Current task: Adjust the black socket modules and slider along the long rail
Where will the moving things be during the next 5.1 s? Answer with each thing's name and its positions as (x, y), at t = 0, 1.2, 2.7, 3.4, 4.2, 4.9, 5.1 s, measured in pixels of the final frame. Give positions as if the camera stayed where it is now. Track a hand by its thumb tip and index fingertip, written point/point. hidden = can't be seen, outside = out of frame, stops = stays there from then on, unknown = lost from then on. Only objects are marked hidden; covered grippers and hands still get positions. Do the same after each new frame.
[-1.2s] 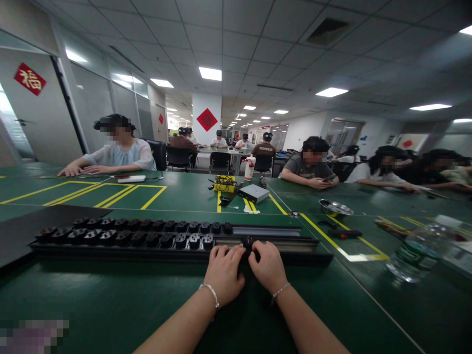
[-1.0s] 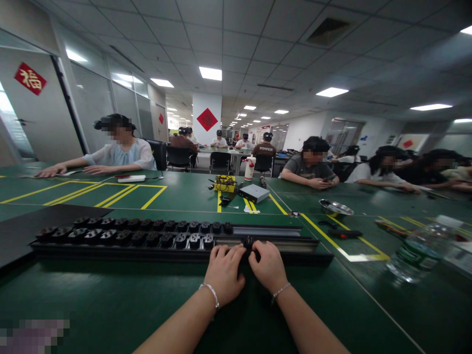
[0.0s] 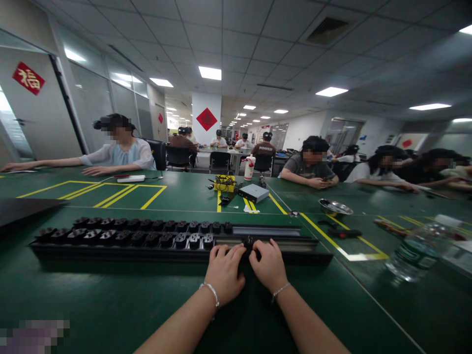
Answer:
left hand: (240, 274)/(247, 251) (243, 276)/(248, 251) (242, 277)/(250, 249) (246, 279)/(253, 251) (252, 275)/(255, 248) (248, 269)/(251, 251) (248, 270)/(251, 251)

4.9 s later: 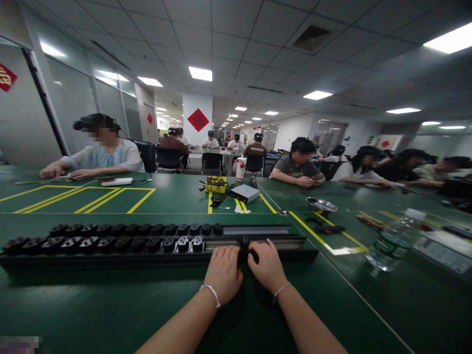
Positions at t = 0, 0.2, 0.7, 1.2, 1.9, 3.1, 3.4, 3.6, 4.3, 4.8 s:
left hand: (238, 270)/(241, 251) (238, 270)/(241, 251) (238, 271)/(241, 252) (239, 271)/(243, 251) (240, 273)/(242, 250) (241, 274)/(246, 250) (241, 274)/(247, 250) (241, 274)/(247, 250) (240, 274)/(247, 250) (235, 311)/(247, 273)

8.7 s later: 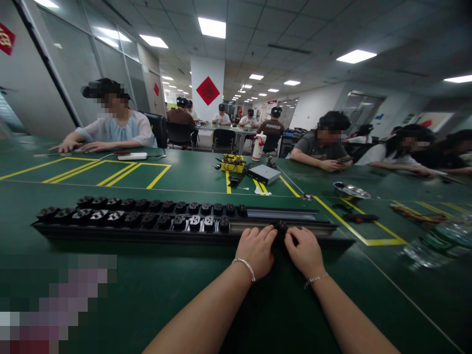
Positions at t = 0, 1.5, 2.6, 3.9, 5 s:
right hand: (288, 234)/(285, 237) (288, 234)/(285, 237) (288, 235)/(284, 235) (290, 233)/(286, 236) (282, 229)/(282, 219)

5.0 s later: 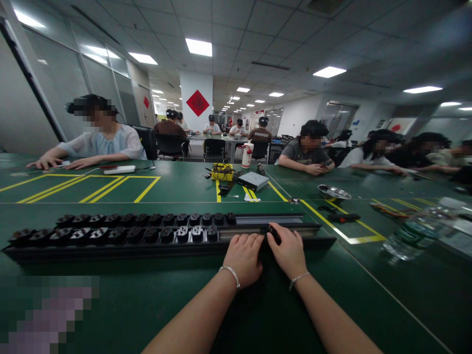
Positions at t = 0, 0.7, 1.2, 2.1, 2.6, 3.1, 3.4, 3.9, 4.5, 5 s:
right hand: (270, 235)/(270, 225) (273, 234)/(272, 225) (274, 234)/(273, 225) (276, 234)/(274, 225) (275, 234)/(275, 225) (277, 234)/(276, 225) (277, 234)/(276, 225) (278, 234)/(277, 225) stops

